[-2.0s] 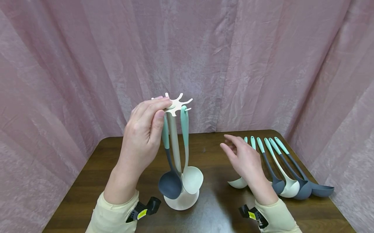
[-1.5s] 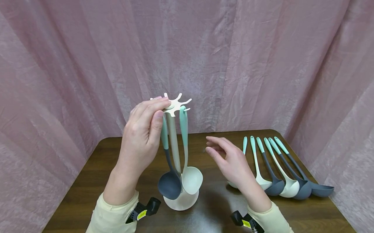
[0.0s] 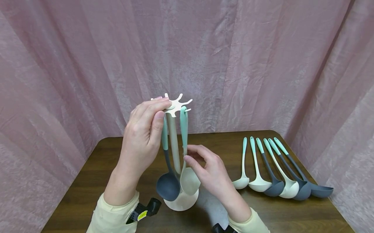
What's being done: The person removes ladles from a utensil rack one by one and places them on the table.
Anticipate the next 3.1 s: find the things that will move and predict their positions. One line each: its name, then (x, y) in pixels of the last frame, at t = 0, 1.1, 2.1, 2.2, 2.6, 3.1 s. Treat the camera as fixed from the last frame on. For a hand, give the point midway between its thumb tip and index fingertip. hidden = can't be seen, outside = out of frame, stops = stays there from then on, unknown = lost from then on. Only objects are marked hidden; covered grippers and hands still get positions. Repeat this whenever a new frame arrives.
white ladle with mint handle: (185, 152) (188, 153) (191, 153) (191, 152) (195, 151) (202, 148)
right hand: (182, 154) (182, 155) (184, 154) (185, 154) (188, 154) (195, 150)

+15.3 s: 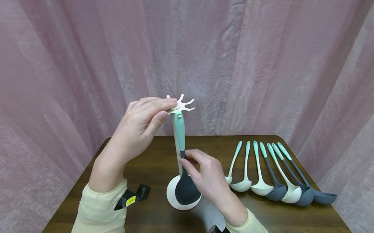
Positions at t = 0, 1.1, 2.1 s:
dark gray ladle with mint handle: (183, 158) (185, 158) (191, 157)

